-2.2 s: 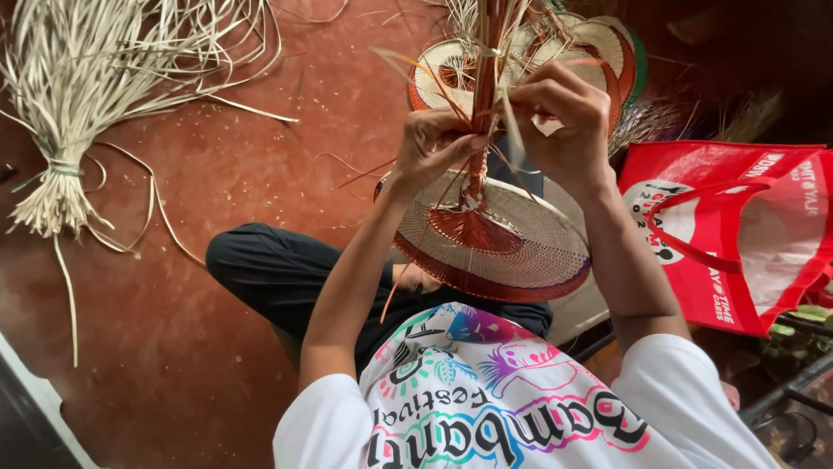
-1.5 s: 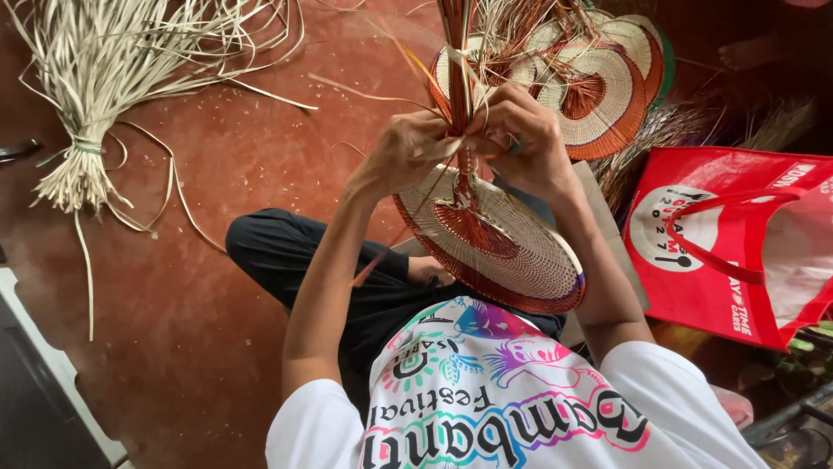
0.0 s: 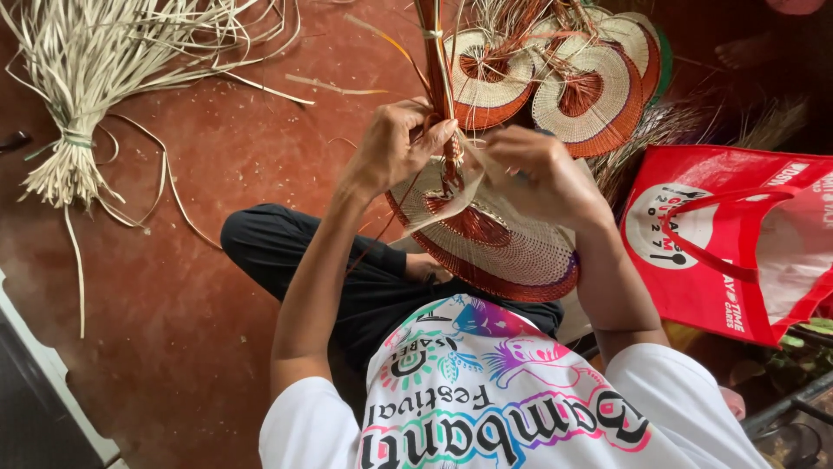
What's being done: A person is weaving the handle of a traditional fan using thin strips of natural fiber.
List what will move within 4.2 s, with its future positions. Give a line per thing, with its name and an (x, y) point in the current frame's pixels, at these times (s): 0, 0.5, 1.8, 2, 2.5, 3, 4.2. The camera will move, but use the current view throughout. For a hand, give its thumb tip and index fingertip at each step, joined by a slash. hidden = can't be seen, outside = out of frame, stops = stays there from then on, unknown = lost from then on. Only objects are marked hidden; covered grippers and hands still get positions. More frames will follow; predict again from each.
left hand: (457, 124)/(440, 148) (456, 114)/(425, 158) (461, 130)/(431, 152) (462, 135)/(438, 153) (462, 149)/(464, 143) (459, 140)/(441, 147) (445, 137)/(426, 151)
right hand: (480, 165)/(482, 186) (498, 141)/(489, 137) (468, 157)/(467, 152) (489, 146)/(485, 151) (470, 113)/(474, 109) (472, 168)/(475, 164) (478, 142)/(474, 145)

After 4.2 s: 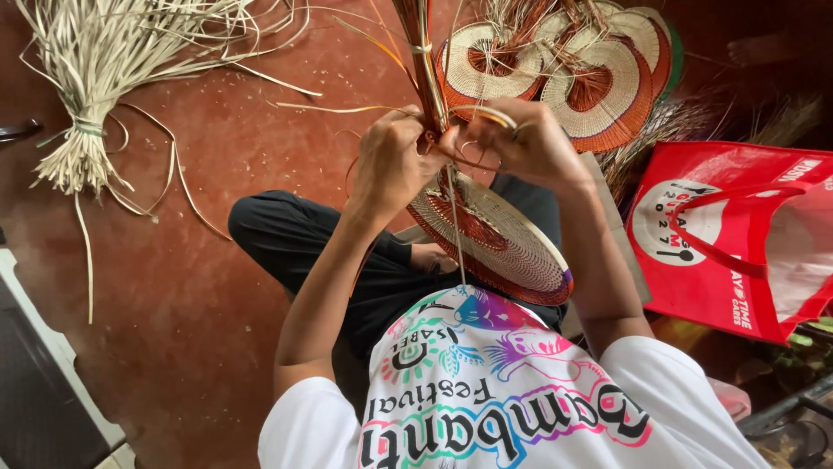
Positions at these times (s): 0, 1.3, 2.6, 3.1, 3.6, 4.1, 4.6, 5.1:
cream and orange woven fan with fiber-strip handle: (461, 212) (471, 199) (475, 202) (449, 212) (459, 197) (458, 194) (461, 195) (491, 198)
left hand: (450, 135)/(431, 149) (432, 125)/(436, 119) (462, 145)/(479, 137) (445, 117)/(446, 98) (460, 96)/(459, 82) (456, 99)/(457, 94) (470, 111)/(466, 99) (503, 106)/(508, 94)
right hand: (483, 140)/(480, 143) (744, 115)/(643, 87) (471, 149)/(450, 116) (429, 156)/(460, 158) (465, 130)/(472, 93) (499, 109)/(487, 115) (493, 114)/(486, 118) (582, 79)/(582, 34)

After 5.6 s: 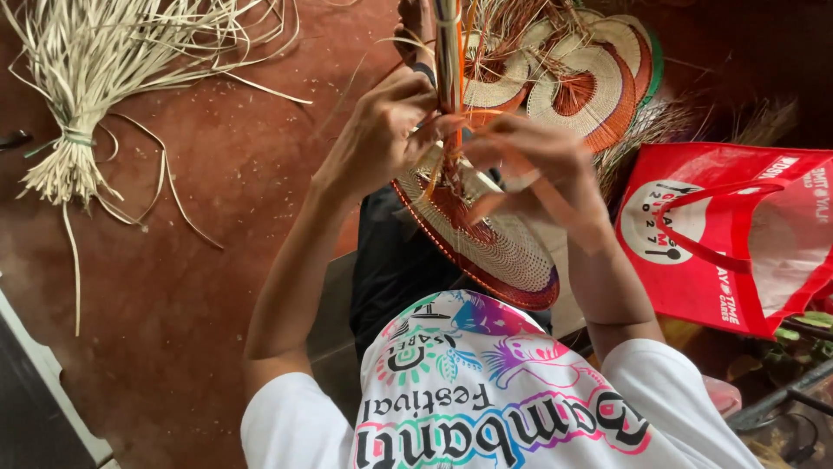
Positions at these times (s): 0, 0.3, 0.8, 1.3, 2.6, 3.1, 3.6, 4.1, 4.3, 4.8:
cream and orange woven fan with fiber-strip handle: (459, 206) (456, 208) (444, 215) (441, 210) (456, 204) (454, 205) (456, 208) (452, 203) (453, 205) (478, 193)
left hand: (463, 125)/(440, 133) (461, 145)/(436, 135) (419, 105)/(398, 136) (427, 118)/(407, 138) (458, 112)/(460, 100) (455, 117)/(451, 112) (462, 121)/(454, 123) (455, 109)/(439, 109) (463, 118)/(446, 111) (491, 110)/(491, 117)
right hand: (469, 225)/(463, 165) (486, 133)/(471, 132) (441, 204)/(446, 204) (471, 108)/(439, 114) (485, 114)/(486, 105) (445, 170)/(458, 147) (569, 79)/(500, 90) (468, 129)/(470, 108) (478, 121)/(479, 116) (534, 89)/(529, 67)

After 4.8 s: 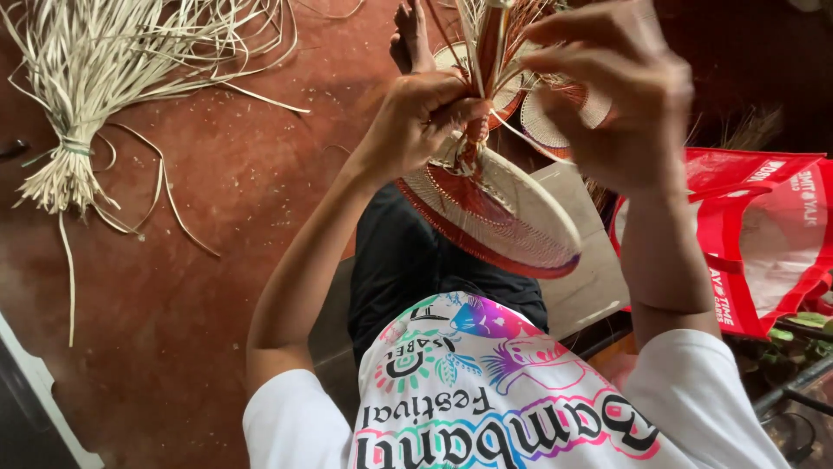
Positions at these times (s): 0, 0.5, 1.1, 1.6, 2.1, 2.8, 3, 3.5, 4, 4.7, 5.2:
cream and orange woven fan with fiber-strip handle: (474, 191) (455, 195) (457, 195) (444, 197) (429, 200) (416, 189) (429, 199) (443, 195) (436, 209) (453, 206) (467, 191)
left hand: (486, 110)/(487, 117) (462, 84)/(455, 101) (467, 119)/(456, 120) (440, 120)/(418, 134) (406, 122)/(383, 149) (406, 106)/(371, 135) (422, 131)/(391, 157) (438, 123)/(431, 109) (418, 126)/(423, 128) (463, 123)/(442, 130) (450, 101)/(459, 97)
right hand: (528, 87)/(522, 66) (471, 190)/(459, 180) (487, 146)/(469, 120) (450, 155)/(465, 164) (445, 133)/(407, 111) (406, 126)/(394, 100) (435, 152)/(430, 133) (475, 115)/(450, 92) (474, 134)/(466, 145) (505, 102)/(480, 106) (461, 119)/(458, 122)

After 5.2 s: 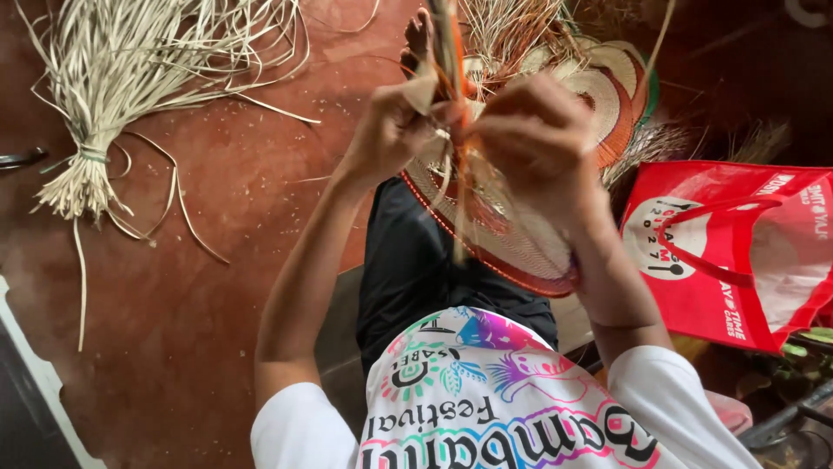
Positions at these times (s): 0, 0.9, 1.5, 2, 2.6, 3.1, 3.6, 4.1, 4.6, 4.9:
cream and orange woven fan with fiber-strip handle: (475, 202) (430, 206) (416, 203) (449, 215) (440, 208) (438, 209) (444, 213) (444, 214) (447, 217) (452, 219)
left hand: (459, 114)/(468, 110) (390, 129)/(392, 127) (377, 105)/(371, 120) (443, 171)/(444, 166) (413, 126)/(423, 136) (443, 135)/(398, 164) (430, 142)/(439, 136) (445, 140)/(425, 163) (448, 144)/(434, 154) (453, 140)/(432, 162)
right hand: (470, 132)/(467, 135) (389, 112)/(368, 83) (386, 137)/(385, 130) (430, 132)/(421, 128) (430, 148)/(440, 163) (445, 128)/(454, 138) (447, 108)/(454, 56) (445, 152)/(452, 139) (463, 106)/(474, 126) (458, 74)/(465, 72)

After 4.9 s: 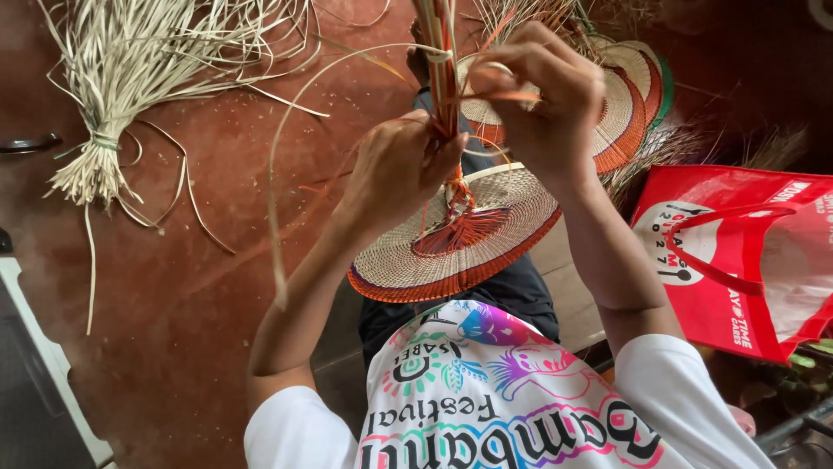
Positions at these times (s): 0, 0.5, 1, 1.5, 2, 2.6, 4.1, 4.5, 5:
cream and orange woven fan with fiber-strip handle: (459, 219) (467, 201) (473, 201) (438, 201) (427, 207) (460, 219) (480, 215) (480, 217) (492, 217)
left hand: (462, 138)/(440, 160) (475, 141)/(467, 138) (497, 144)/(462, 152) (431, 123)/(422, 140) (412, 126)/(386, 141) (427, 145)/(438, 123) (481, 128)/(489, 116) (490, 126)/(485, 125) (495, 133)/(505, 111)
right hand: (469, 70)/(477, 69) (512, 219)/(515, 212) (519, 126)/(504, 142) (466, 170)/(449, 180) (421, 119)/(422, 132) (420, 174)/(444, 170) (497, 122)/(504, 129) (479, 153)/(499, 150) (549, 118)/(551, 96)

